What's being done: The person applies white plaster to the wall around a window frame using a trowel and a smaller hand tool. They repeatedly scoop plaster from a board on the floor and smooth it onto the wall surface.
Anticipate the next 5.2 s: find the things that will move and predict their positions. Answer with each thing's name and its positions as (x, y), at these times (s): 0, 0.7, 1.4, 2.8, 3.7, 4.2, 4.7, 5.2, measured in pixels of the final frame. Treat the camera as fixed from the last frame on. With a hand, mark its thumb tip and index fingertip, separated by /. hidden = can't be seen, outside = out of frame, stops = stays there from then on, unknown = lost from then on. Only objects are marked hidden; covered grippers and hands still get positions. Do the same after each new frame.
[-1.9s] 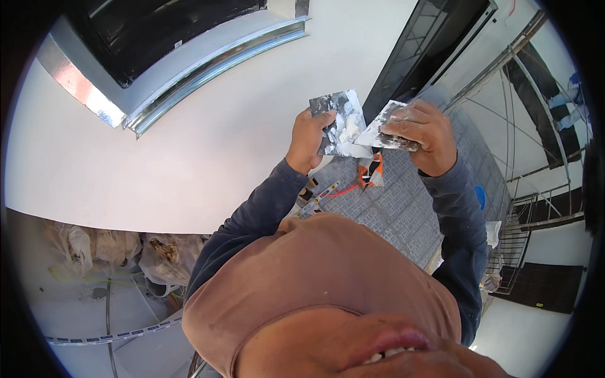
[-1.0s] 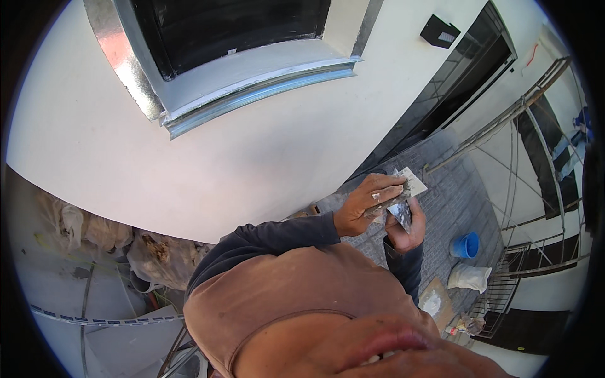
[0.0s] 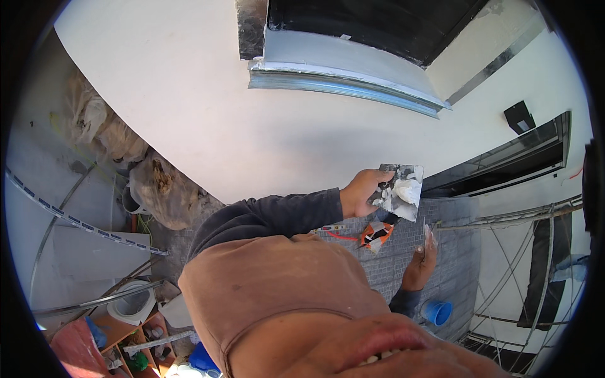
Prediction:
metal scraper plate with plaster lump: (398, 191) (398, 152) (404, 165) (394, 163) (396, 163) (423, 176) (418, 176) (423, 185)
dark metal scraper blade: (425, 246) (402, 229) (433, 214) (516, 87) (522, 41) (469, 195) (442, 223) (431, 225)
left hand: (393, 176)/(400, 181) (399, 137)/(408, 145) (412, 148)/(417, 155) (401, 156)/(402, 155) (399, 157)/(401, 149) (427, 151)/(434, 159) (423, 158)/(430, 162) (420, 172)/(427, 177)
right hand: (418, 243)/(425, 226) (402, 235)/(404, 227) (427, 234)/(430, 208) (523, 115)/(512, 78) (540, 60)/(526, 35) (456, 220)/(473, 180) (442, 233)/(432, 211) (424, 238)/(435, 213)

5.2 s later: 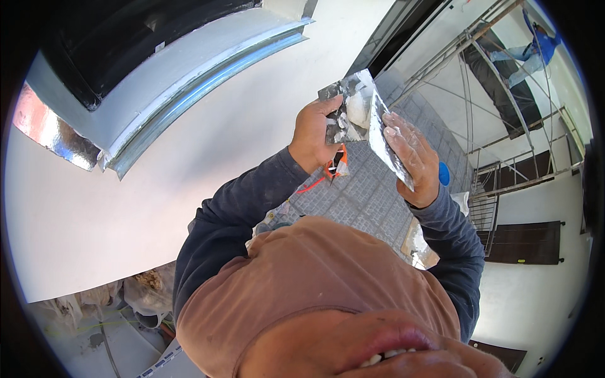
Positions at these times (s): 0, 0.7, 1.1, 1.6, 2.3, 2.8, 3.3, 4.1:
metal scraper plate with plaster lump: (348, 107) (338, 104) (319, 106) (314, 114) (312, 117) (314, 114) stops
dark metal scraper blade: (388, 142) (394, 144) (435, 45) hidden hidden hidden hidden outside
left hand: (337, 97)/(346, 96) (331, 86)/(341, 84) (312, 89)/(321, 88) (312, 95)/(314, 94) (311, 96)/(313, 96) (314, 97)/(316, 94) (311, 99)/(313, 92) (315, 99)/(314, 88)
right hand: (389, 156)/(384, 130) (403, 163)/(386, 150) (445, 68)/(433, 39) unknown

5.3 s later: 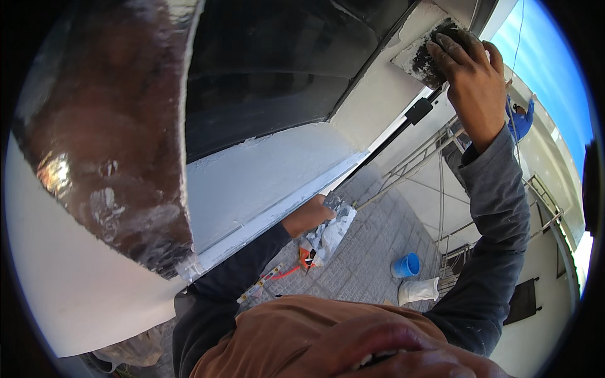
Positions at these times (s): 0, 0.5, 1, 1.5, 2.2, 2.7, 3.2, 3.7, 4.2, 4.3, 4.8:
metal scraper plate with plaster lump: (329, 228) (330, 228) (341, 223) (362, 229) (337, 231) (311, 228) (313, 229) (313, 229) (312, 232) (313, 232) (347, 224)
dark metal scraper blade: (427, 53) (424, 40) (460, 215) (397, 252) (408, 253) (449, 147) (410, 51) (406, 47) (408, 50) (424, 58) (385, 257)
left hand: (333, 214)/(331, 206) (334, 215)/(330, 211) (337, 207)/(343, 209) (353, 213)/(363, 217) (336, 217)/(340, 216) (317, 220)/(313, 213) (316, 219)/(310, 215) (316, 218)/(309, 216) (318, 220)/(312, 217) (317, 222)/(312, 219) (340, 212)/(350, 215)
right hand: (452, 63)/(430, 38) (453, 56)/(427, 32) (455, 232)/(461, 205) (405, 264)/(399, 252) (418, 258)/(409, 250) (455, 165)/(449, 148) (435, 68)/(408, 48) (423, 56)/(404, 40) (429, 59)/(409, 43) (447, 70)/(421, 50) (384, 267)/(392, 255)

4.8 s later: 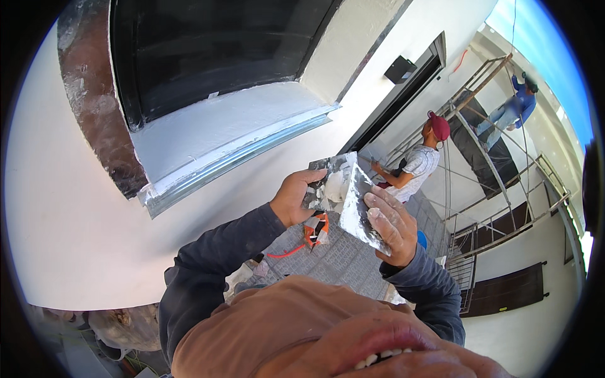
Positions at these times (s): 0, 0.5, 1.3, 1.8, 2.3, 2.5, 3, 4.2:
metal scraper plate with plaster lump: (331, 183) (335, 190) (341, 189) (361, 198) (356, 172) (351, 178) (350, 178) (349, 192)
dark metal scraper blade: (364, 209) (401, 204) (403, 217) (404, 210) (385, 223) (375, 212) (416, 178) outside
left hand: (322, 170)/(334, 174) (326, 169)/(333, 170) (337, 179)/(338, 177) (357, 187)/(359, 183) (346, 162)/(350, 154) (341, 166)/(347, 159) (350, 163)/(354, 149) (355, 180)/(365, 158)
right hand: (366, 222)/(369, 205) (403, 224)/(401, 204) (406, 224)/(404, 217) (409, 218)/(404, 210) (395, 223)/(388, 211) (387, 209)/(380, 197) (431, 182)/(432, 168) (396, 2)/outside

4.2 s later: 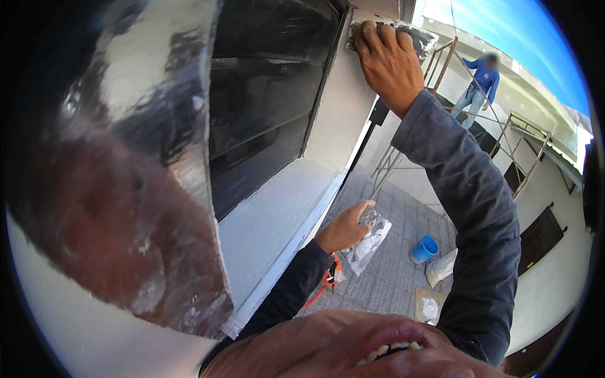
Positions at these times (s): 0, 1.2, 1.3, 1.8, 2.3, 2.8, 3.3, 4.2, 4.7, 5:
dark metal scraper blade: (394, 41) (390, 40) (389, 39) (384, 45) (373, 78) (384, 76) (386, 40) (374, 72) (358, 119) (371, 174)
right hand: (371, 52)/(364, 31) (365, 51)/(364, 38) (364, 51)/(364, 40) (355, 58)/(360, 52) (348, 95)/(350, 85) (362, 96)/(357, 67) (363, 51)/(361, 36) (349, 86)/(352, 77) (336, 142)/(338, 133) (385, 203)/(373, 175)

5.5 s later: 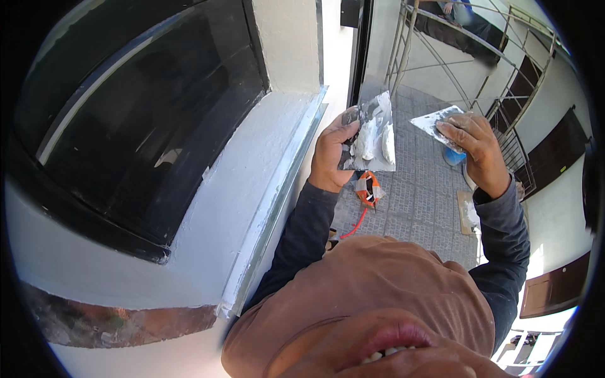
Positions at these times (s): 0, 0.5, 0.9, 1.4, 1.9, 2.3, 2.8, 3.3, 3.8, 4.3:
metal scraper plate with plaster lump: (371, 134) (371, 139) (373, 150) (377, 149) stops
dark metal scraper blade: (442, 128) (443, 152) outside outside outside outside outside outside outside outside
left hand: (354, 122)/(364, 108) (356, 129)/(361, 117) (364, 133)/(367, 120) stops
right hand: (459, 143)/(440, 125) (464, 150)/(438, 143) outside outside outside outside outside outside outside outside

